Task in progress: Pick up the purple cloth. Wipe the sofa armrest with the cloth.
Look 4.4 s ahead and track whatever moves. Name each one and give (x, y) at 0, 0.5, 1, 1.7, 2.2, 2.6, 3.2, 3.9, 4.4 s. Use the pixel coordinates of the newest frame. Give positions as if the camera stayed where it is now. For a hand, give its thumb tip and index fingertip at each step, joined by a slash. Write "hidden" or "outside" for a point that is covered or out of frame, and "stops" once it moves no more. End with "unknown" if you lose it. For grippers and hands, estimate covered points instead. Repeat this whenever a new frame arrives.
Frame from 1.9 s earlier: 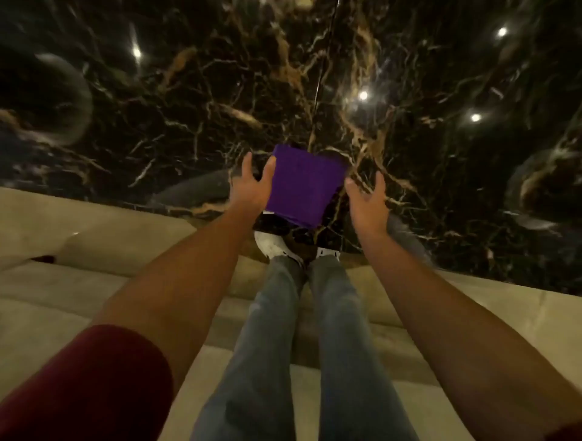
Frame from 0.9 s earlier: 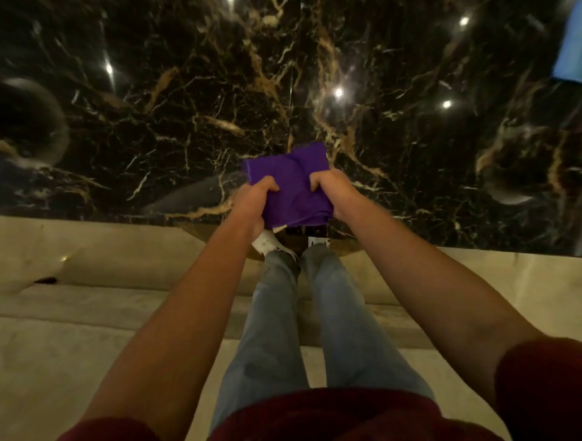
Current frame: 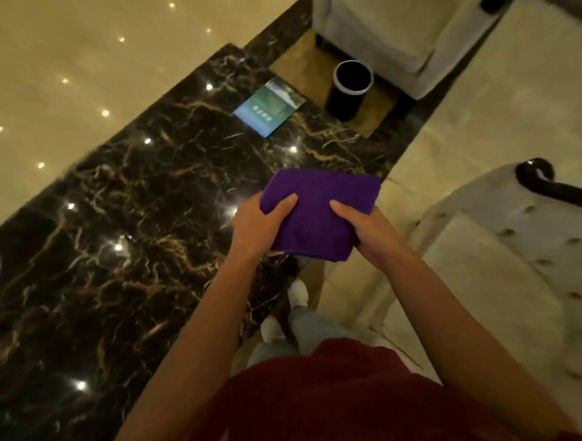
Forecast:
purple cloth: (316, 213) (489, 194) outside outside (563, 163) (558, 180) outside outside outside
left hand: (296, 195)/(289, 198) (481, 163)/(472, 139) outside/(581, 161) (536, 151)/(527, 156) (519, 163)/(518, 163) (530, 154)/(519, 150) (540, 178)/(536, 156) (571, 193)/(560, 179) outside
right hand: (329, 202)/(332, 190) (529, 187)/(503, 186) outside (564, 158)/(579, 154) outside/(559, 162) (564, 175)/(568, 181) (563, 168)/(569, 172) outside outside

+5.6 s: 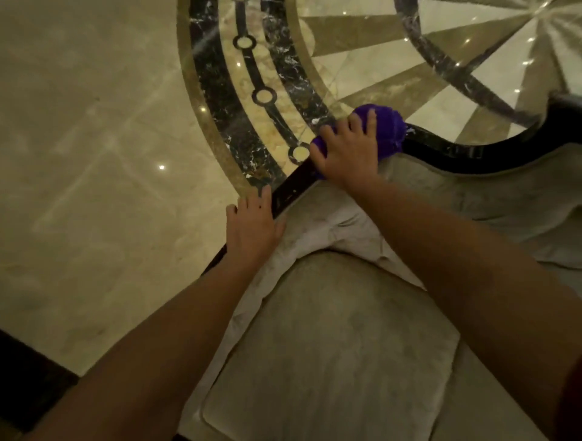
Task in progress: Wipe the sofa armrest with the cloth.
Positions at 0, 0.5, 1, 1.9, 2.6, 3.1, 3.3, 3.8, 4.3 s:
purple cloth: (370, 135) (462, 154) (439, 145) (533, 110) outside outside outside outside outside
left hand: (283, 216)/(264, 191) (319, 184)/(306, 159) (375, 149)/(367, 124) (397, 165)/(403, 129) (449, 173)/(454, 131) (521, 123)/(513, 83) outside outside outside
right hand: (316, 147)/(332, 140) (422, 127)/(436, 125) (412, 144)/(420, 118) (526, 119)/(545, 79) outside outside outside outside outside

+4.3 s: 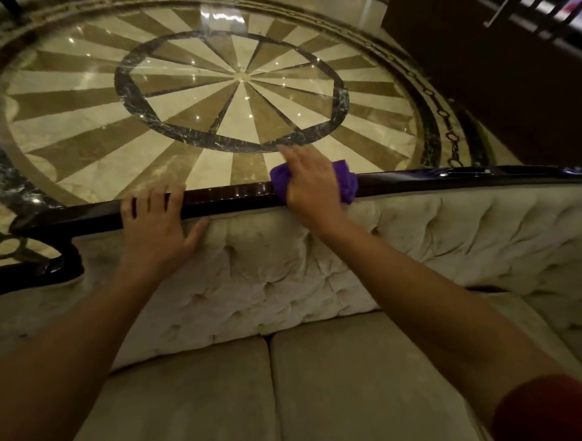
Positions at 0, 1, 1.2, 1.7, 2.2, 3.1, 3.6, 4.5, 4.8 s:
purple cloth: (316, 182) (341, 189) (358, 185) (484, 178) (477, 179) (520, 175) (559, 175) outside (577, 175)
left hand: (202, 217)/(176, 190) (248, 224)/(211, 181) (304, 214)/(267, 176) (415, 196)/(377, 157) (411, 195)/(375, 169) (478, 192)/(446, 166) (526, 160)/(503, 147) (510, 162)/(487, 171) (542, 177)/(523, 166)
right hand: (292, 178)/(286, 154) (289, 179)/(293, 176) (311, 179)/(314, 173) (447, 170)/(440, 166) (446, 173)/(437, 161) (491, 168)/(479, 160) (532, 168)/(517, 162) (558, 165)/(545, 165) (555, 167)/(540, 160)

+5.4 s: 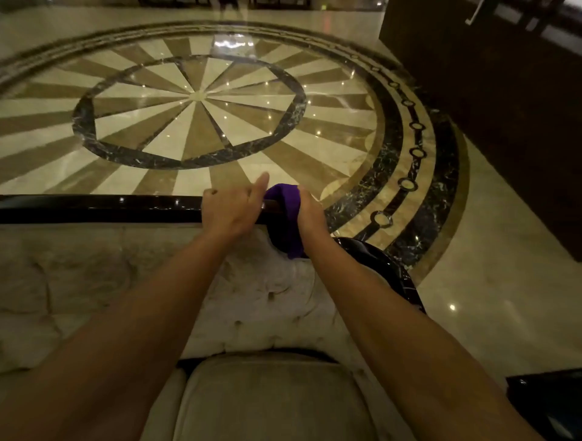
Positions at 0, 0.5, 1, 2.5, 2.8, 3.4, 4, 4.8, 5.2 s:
purple cloth: (287, 218) (319, 239) (376, 252) (450, 370) outside outside outside outside outside
left hand: (268, 177)/(261, 201) (263, 188)/(249, 207) (301, 208)/(274, 208) (420, 347)/(428, 307) (427, 349)/(427, 311) outside/(492, 426) outside/(489, 426) outside outside
right hand: (298, 184)/(285, 197) (298, 221)/(293, 230) (366, 232)/(372, 236) (443, 369)/(456, 354) outside/(502, 435) outside outside outside outside

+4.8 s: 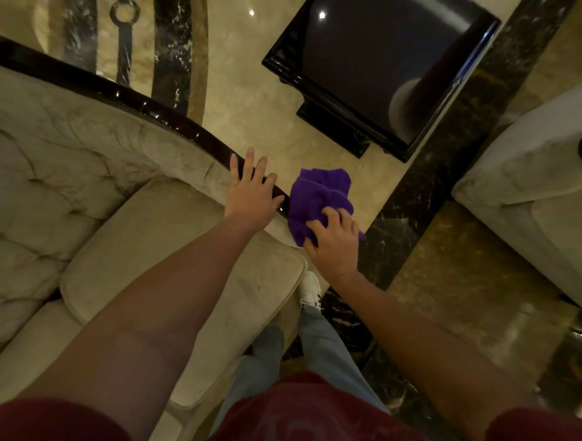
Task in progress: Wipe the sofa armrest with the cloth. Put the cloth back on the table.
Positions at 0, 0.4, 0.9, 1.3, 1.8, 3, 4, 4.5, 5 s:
purple cloth: (322, 206) (323, 288) (318, 246) (347, 205) (378, 337) outside outside outside outside
left hand: (282, 197)/(270, 177) (277, 187)/(275, 175) (310, 193)/(305, 216) (352, 208)/(344, 196) (373, 320)/(396, 317) outside outside outside outside
right hand: (308, 239)/(313, 228) (321, 273)/(320, 266) (333, 253)/(322, 243) (341, 260)/(359, 211) (446, 285)/(390, 245) outside outside outside outside

